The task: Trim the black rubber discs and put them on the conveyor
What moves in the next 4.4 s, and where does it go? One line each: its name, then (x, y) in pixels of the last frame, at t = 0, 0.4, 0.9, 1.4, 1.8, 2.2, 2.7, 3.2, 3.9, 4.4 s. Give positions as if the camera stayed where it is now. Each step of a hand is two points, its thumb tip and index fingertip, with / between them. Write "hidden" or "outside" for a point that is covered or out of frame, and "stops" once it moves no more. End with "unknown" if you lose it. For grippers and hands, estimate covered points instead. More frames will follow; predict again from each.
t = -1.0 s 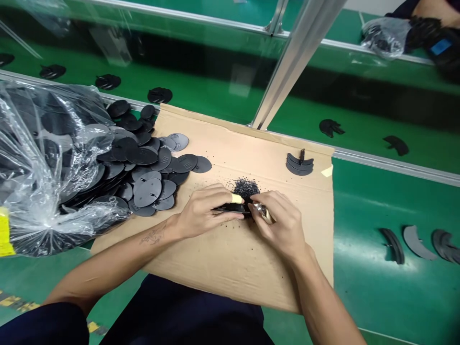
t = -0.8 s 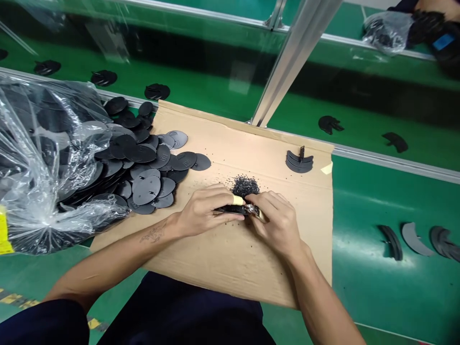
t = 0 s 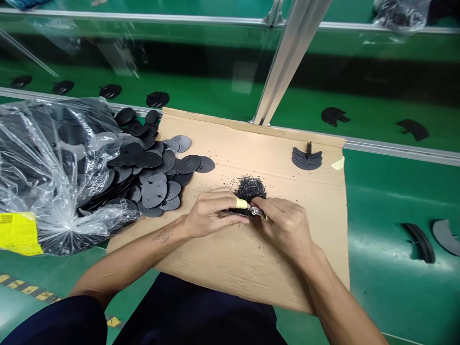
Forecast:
yellow-handled cutters: (257, 212) (254, 206) (260, 220) (258, 209) (258, 210) (257, 211) (255, 208) (273, 212) (253, 219) (243, 229)
black disc with curved pieces attached: (236, 212) (240, 206) (242, 204) (245, 213) (245, 214) (245, 215) (244, 211) (242, 200) (216, 94) (205, 111)
left hand: (250, 220)/(251, 208) (249, 209)/(247, 199) (231, 197)/(245, 195) (240, 209)/(250, 205) (241, 210)/(250, 205) (240, 210)/(249, 205) (244, 214)/(251, 205) (241, 201)/(245, 192) (210, 92)/(212, 95) (202, 108)/(204, 107)
right hand: (262, 206)/(248, 202) (260, 201)/(250, 195) (258, 210)/(247, 209) (265, 203)/(251, 197) (267, 202)/(253, 196) (268, 201)/(253, 196) (274, 204)/(256, 200) (262, 201)/(254, 195) (265, 210)/(251, 209) (254, 213)/(245, 215)

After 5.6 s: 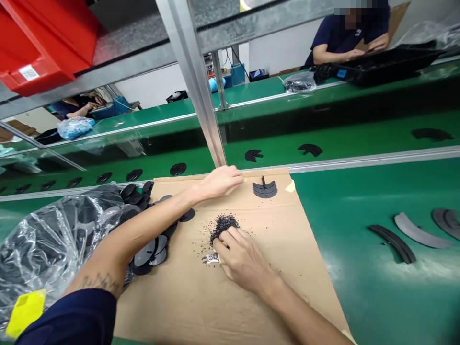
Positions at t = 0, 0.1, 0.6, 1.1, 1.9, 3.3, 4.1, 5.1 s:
yellow-handled cutters: (213, 259) (212, 259) (231, 236) (235, 233) (239, 227) (221, 239) (222, 247) (221, 251)
black curved rubber piece stack: (253, 155) (253, 155) (250, 160) (211, 228) (215, 228) (207, 237) (200, 242) (199, 247)
black rubber disc: (188, 216) (188, 216) (188, 216) (185, 209) (181, 198) (206, 235) (205, 242) (203, 249)
left hand: (236, 178)/(235, 181) (251, 168)/(254, 170) (252, 152)/(256, 153) (193, 218)/(195, 213) (180, 199)/(186, 192) (200, 225)/(203, 220) (198, 243)/(203, 229) (203, 247)/(203, 237)
right hand: (221, 246)/(217, 250) (221, 245)/(217, 249) (231, 228)/(225, 212) (214, 222)/(224, 224) (219, 219)/(228, 225) (200, 238)/(207, 238) (210, 243)/(203, 241) (214, 246)/(202, 245)

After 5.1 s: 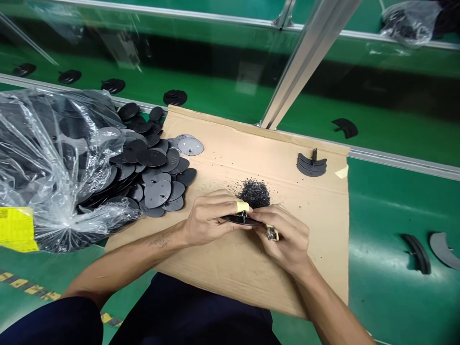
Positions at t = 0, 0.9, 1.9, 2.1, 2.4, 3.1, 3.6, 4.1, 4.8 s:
yellow-handled cutters: (272, 233) (274, 239) (295, 243) (291, 261) (307, 289) (274, 314) (297, 285) (283, 276) (276, 265)
black curved rubber piece stack: (244, 220) (245, 216) (244, 212) (241, 214) (252, 233) (256, 272) (247, 246) (257, 253) (244, 251)
black rubber disc: (239, 218) (239, 214) (257, 227) (254, 228) (254, 254) (269, 282) (269, 262) (264, 257) (256, 256)
left hand: (253, 224)/(254, 211) (254, 231)/(255, 208) (238, 201)/(248, 202) (238, 211)/(252, 213) (247, 231)/(260, 229) (264, 269)/(265, 263) (256, 253)/(242, 253) (264, 255)/(255, 248) (257, 248)/(249, 244)
right hand: (256, 221)/(247, 219) (259, 221)/(251, 218) (264, 223)/(270, 226) (267, 233)/(271, 233) (274, 271)/(280, 268) (279, 266)/(269, 267) (276, 271)/(269, 243) (256, 266)/(267, 245) (248, 259)/(257, 237)

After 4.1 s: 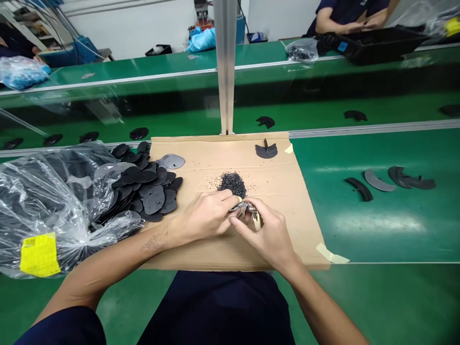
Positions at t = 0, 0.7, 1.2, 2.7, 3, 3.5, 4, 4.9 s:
yellow-handled cutters: (253, 217) (247, 212) (251, 216) (258, 217) (263, 215) (290, 214) (332, 240) (356, 238)
black curved rubber piece stack: (234, 210) (226, 213) (228, 217) (212, 210) (214, 196) (255, 226) (290, 206) (294, 205)
black rubber disc: (239, 211) (232, 212) (222, 218) (225, 209) (208, 208) (235, 205) (275, 209) (283, 213)
left hand: (237, 207)/(234, 209) (232, 205)/(229, 209) (222, 213)/(229, 209) (222, 204)/(228, 196) (213, 187)/(222, 183) (237, 206)/(243, 199) (283, 215)/(277, 204) (284, 227)/(282, 227)
right hand: (233, 215)/(239, 202) (229, 216)/(231, 200) (231, 217)/(234, 214) (238, 214)/(238, 206) (247, 210)/(252, 201) (276, 210)/(271, 202) (313, 233)/(303, 228) (379, 211)/(346, 208)

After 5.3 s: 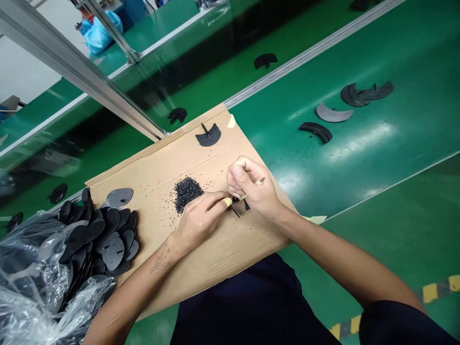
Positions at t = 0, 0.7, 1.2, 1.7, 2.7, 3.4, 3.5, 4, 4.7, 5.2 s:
yellow-handled cutters: (249, 189) (252, 195) (256, 198) (240, 190) (274, 208) (277, 209) (274, 208) (272, 212) (271, 213) (261, 210)
black curved rubber piece stack: (243, 201) (237, 201) (236, 190) (229, 200) (241, 191) (250, 208) (250, 209) (248, 207) (239, 210) (241, 210)
black rubber disc: (234, 208) (238, 209) (233, 214) (229, 216) (214, 157) stops
left hand: (224, 204)/(232, 202) (228, 205)/(235, 205) (226, 211)/(229, 212) (221, 216)/(224, 221) (236, 187)/(239, 180) (251, 205)/(255, 197) (251, 206)/(255, 198) (255, 201)/(254, 190) (239, 207)/(242, 195) (240, 206)/(240, 196)
right hand: (231, 165)/(239, 179) (238, 179)/(240, 192) (249, 178)/(247, 189) (221, 168)/(230, 184) (305, 174)/(277, 193) (308, 177)/(287, 200) (303, 176)/(283, 198) (278, 195)/(266, 211) (306, 181)/(285, 201) (284, 182)/(270, 202)

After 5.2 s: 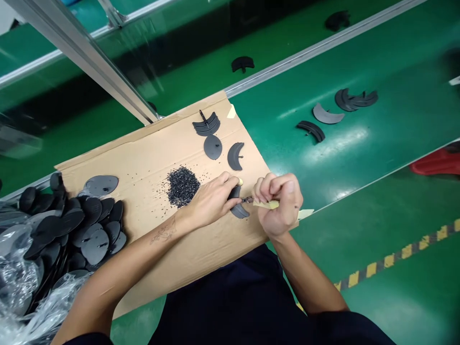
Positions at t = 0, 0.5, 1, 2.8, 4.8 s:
yellow-handled cutters: (264, 203) (263, 209) (273, 192) (233, 220) (220, 216)
black curved rubber piece stack: (237, 202) (239, 206) (225, 176) (239, 162) hidden
left hand: (237, 198)/(237, 189) (241, 199)/(239, 198) (229, 168)/(229, 165) outside (170, 249)/(166, 226)
right hand: (292, 177)/(273, 195) (263, 194)/(254, 207) (306, 147)/(293, 169) (198, 266)/(185, 224) unknown

